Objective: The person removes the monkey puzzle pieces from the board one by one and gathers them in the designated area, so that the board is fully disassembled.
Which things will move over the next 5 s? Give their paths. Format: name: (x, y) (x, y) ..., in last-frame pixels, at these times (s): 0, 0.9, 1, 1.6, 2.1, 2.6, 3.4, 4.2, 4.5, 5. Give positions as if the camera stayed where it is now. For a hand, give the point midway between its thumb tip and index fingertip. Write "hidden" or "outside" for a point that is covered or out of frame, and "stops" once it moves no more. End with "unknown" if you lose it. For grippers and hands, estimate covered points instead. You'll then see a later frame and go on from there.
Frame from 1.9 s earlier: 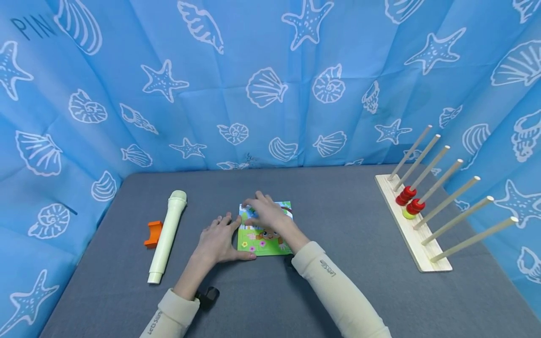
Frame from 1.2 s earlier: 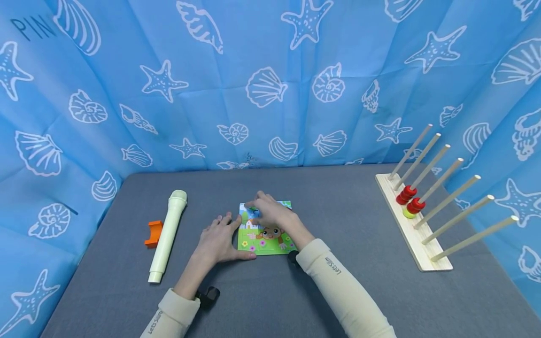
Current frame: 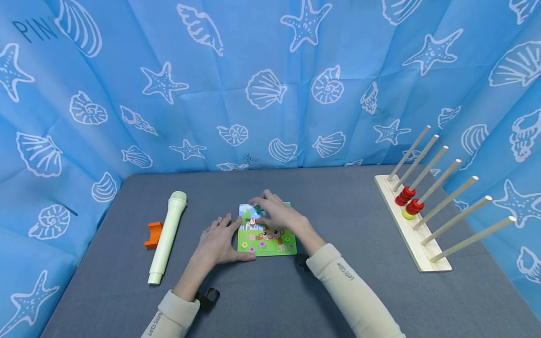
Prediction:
puzzle corner piece with sky and tree: (252, 211) (291, 203) (296, 203) (301, 203) stops
right hand: (257, 212) (295, 205) (299, 204) (304, 201) (302, 203) (302, 203) (275, 206) (261, 218) stops

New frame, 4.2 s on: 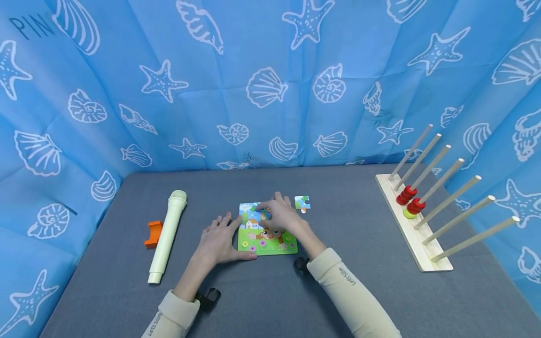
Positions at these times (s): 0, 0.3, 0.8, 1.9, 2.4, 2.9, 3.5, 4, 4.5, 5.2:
puzzle edge piece with monkey tail: (265, 212) (265, 213) (264, 213) (265, 213) (265, 213) (265, 213) (268, 212) (283, 207) (308, 203) (319, 202)
right hand: (262, 217) (261, 218) (262, 217) (263, 212) (270, 212) (269, 211) (270, 210) (285, 205) (310, 201) (325, 200)

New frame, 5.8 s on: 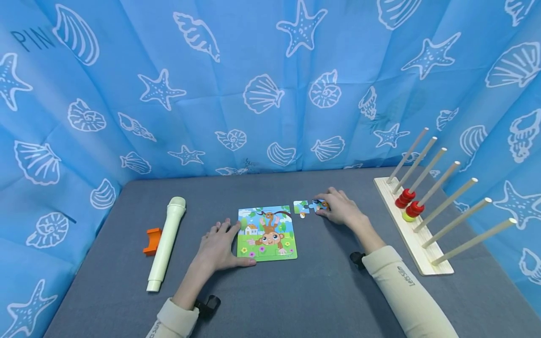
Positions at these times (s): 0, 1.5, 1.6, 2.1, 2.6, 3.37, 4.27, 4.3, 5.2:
right hand: (320, 206) (292, 213) (289, 215) (281, 223) (278, 226) (277, 220) (282, 217) (282, 217) (288, 211)

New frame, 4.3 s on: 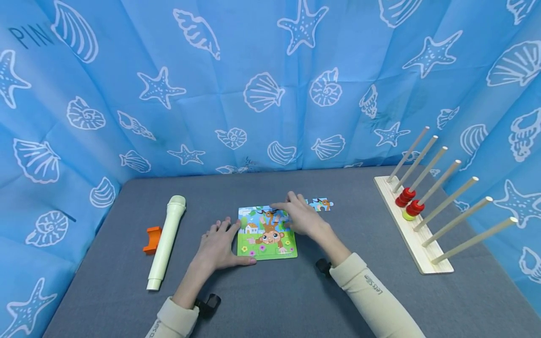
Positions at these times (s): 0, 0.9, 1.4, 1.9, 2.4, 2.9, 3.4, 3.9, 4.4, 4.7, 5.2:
puzzle corner piece with branch: (279, 215) (286, 211) (306, 207) (332, 202) (341, 203) stops
right hand: (282, 216) (288, 210) (310, 205) (335, 201) (346, 201) (341, 202) (341, 202) (335, 198) (310, 198) (291, 204) (264, 219)

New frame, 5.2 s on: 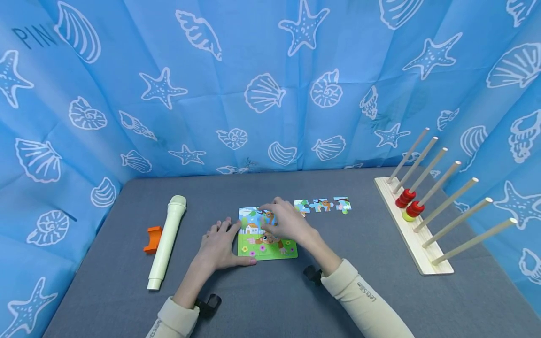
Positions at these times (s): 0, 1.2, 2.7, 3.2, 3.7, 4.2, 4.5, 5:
puzzle edge piece with house: (249, 231) (249, 232) (253, 231) (254, 231) (267, 228) (291, 226) (301, 225) (304, 225)
right hand: (265, 220) (252, 234) (254, 235) (256, 235) (270, 230) (295, 228) (304, 228) (308, 226)

